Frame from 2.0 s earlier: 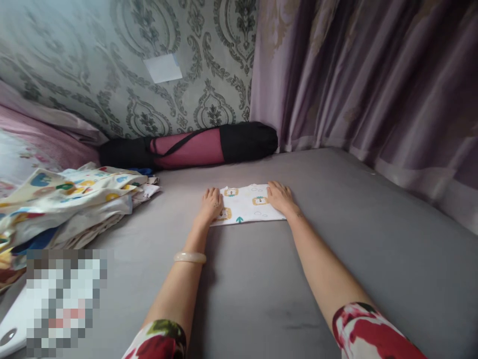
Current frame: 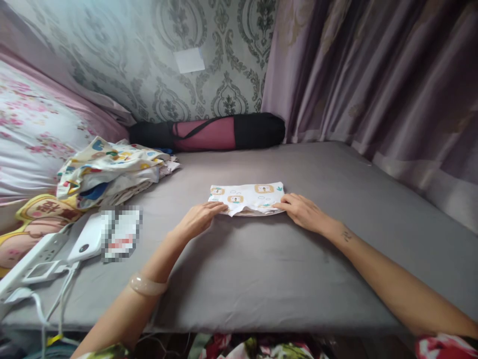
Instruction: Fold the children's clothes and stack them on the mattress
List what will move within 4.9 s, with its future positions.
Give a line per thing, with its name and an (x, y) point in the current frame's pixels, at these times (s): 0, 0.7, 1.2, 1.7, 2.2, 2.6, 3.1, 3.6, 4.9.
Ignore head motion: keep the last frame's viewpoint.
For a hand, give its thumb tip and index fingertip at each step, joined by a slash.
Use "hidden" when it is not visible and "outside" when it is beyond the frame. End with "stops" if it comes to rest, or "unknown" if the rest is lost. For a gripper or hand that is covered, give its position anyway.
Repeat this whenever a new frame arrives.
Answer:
left hand: (208, 217)/(228, 209) (241, 202)/(242, 194) (250, 200)/(249, 189) (249, 199)/(249, 190) (247, 199)/(245, 190) (242, 198)/(239, 189) (241, 199)/(238, 190) (235, 196)/(228, 189) (235, 197)/(229, 190)
right hand: (288, 208)/(272, 208) (263, 200)/(256, 191) (254, 201)/(250, 188) (254, 201)/(250, 189) unknown

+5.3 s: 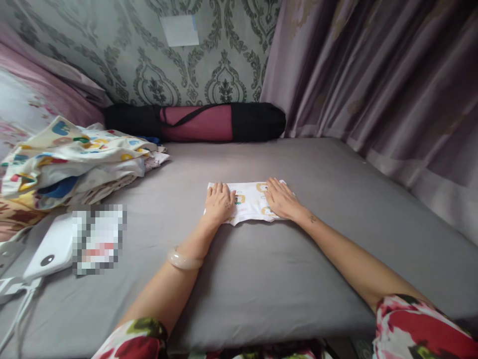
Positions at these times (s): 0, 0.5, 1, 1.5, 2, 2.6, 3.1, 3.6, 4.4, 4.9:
white lion-print children's garment: (250, 201) (250, 201) (250, 201) (250, 201) (250, 201) (250, 201) (250, 201) (250, 201) (248, 203) (284, 199)
left hand: (233, 192)/(228, 189) (224, 188)/(225, 186) (212, 186)/(217, 178) (205, 186)/(208, 178) (203, 182)/(202, 176) (201, 180)/(200, 175) (238, 192)/(237, 186) (238, 197)/(236, 189) (220, 203)/(211, 208) (265, 179)/(256, 179)
right hand: (265, 193)/(266, 183) (253, 197)/(254, 185) (239, 201)/(241, 188) (218, 200)/(220, 187) (212, 201)/(213, 188) (205, 203)/(204, 190) (262, 192)/(264, 182) (278, 189)/(276, 181) (280, 199)/(282, 195) (310, 203)/(309, 193)

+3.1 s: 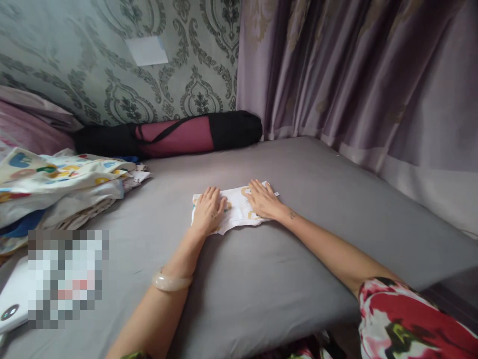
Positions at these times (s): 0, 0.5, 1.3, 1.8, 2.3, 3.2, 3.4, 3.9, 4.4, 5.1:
white lion-print children's garment: (237, 207) (237, 207) (236, 209) (273, 200) (389, 182) (418, 183) (425, 183) (321, 184) stops
left hand: (223, 200)/(223, 193) (224, 204)/(222, 197) (206, 213)/(198, 220) (245, 183)/(238, 184) (339, 175)/(333, 175) (344, 199)/(337, 192) (341, 198)/(338, 194) (330, 205)/(330, 202) (285, 207)/(290, 209) (205, 200)/(202, 204)
right hand: (247, 196)/(248, 186) (262, 191)/(260, 183) (266, 200)/(267, 196) (293, 200)/(291, 190) (387, 186)/(383, 177) (398, 189)/(397, 182) (376, 181)/(373, 178) (343, 185)/(340, 179) (325, 187)/(318, 182) (261, 211)/(254, 200)

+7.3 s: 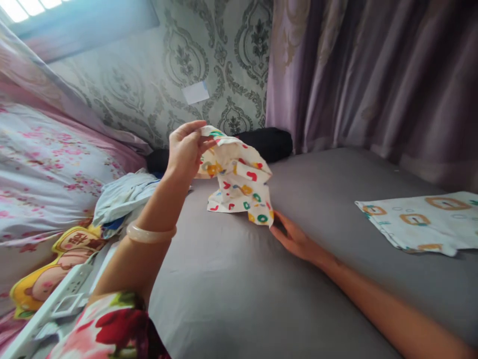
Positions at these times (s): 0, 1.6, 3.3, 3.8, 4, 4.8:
cream shirt with colorful letters: (238, 177) (258, 191) (260, 172) (249, 150) (244, 160) (265, 262)
left hand: (205, 130)/(206, 122) (210, 172)/(211, 180) unknown
right hand: (273, 228)/(268, 210) (282, 149)/(278, 149) (303, 108)/(304, 117) (345, 56)/(325, 62) (422, 19)/(369, 34) (289, 189)/(288, 190)

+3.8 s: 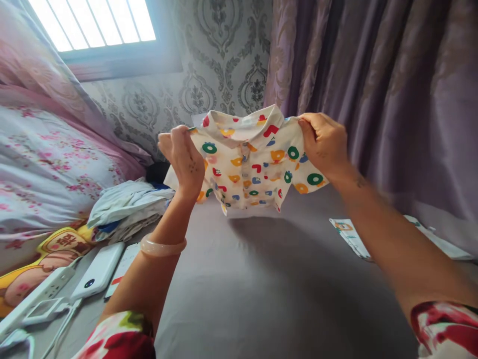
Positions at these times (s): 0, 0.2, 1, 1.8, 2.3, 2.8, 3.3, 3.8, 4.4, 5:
cream shirt with colorful letters: (246, 167) (244, 171) (252, 273) (254, 250) (254, 250) (255, 247) (253, 244) (253, 240) (252, 233) (252, 233)
left hand: (186, 134)/(192, 132) (158, 140)/(162, 131) (215, 208)/(218, 207) (224, 198)/(226, 196) (227, 197)/(227, 201) (236, 196)/(234, 199) (234, 196)/(231, 198) (208, 202)/(206, 206) (204, 201)/(202, 200) (222, 214)/(222, 206)
right hand: (303, 121)/(295, 120) (324, 119)/(310, 116) (275, 203)/(274, 205) (274, 196)/(272, 197) (270, 194)/(271, 198) (259, 196)/(260, 198) (260, 195)/(262, 195) (289, 197)/(289, 200) (291, 196)/(291, 196) (276, 206)/(275, 200)

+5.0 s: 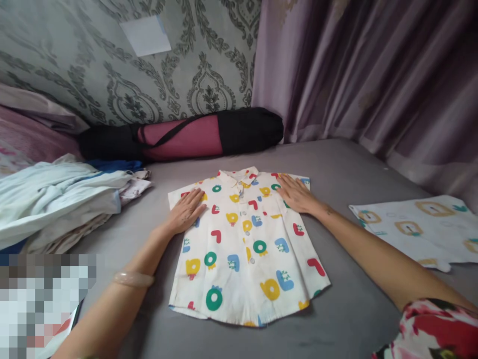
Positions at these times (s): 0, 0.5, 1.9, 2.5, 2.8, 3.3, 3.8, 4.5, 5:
left hand: (204, 206)/(204, 192) (191, 217)/(183, 208) (181, 271)/(174, 272) (245, 246)/(239, 223) (242, 275)/(235, 238) (230, 329)/(244, 295) unknown
right hand: (278, 189)/(276, 179) (289, 203)/(285, 190) (318, 261)/(315, 260) (260, 223)/(255, 207) (271, 254)/(263, 228) (302, 323)/(277, 292) outside/(243, 313) (207, 231)/(211, 212) (200, 191)/(211, 181)

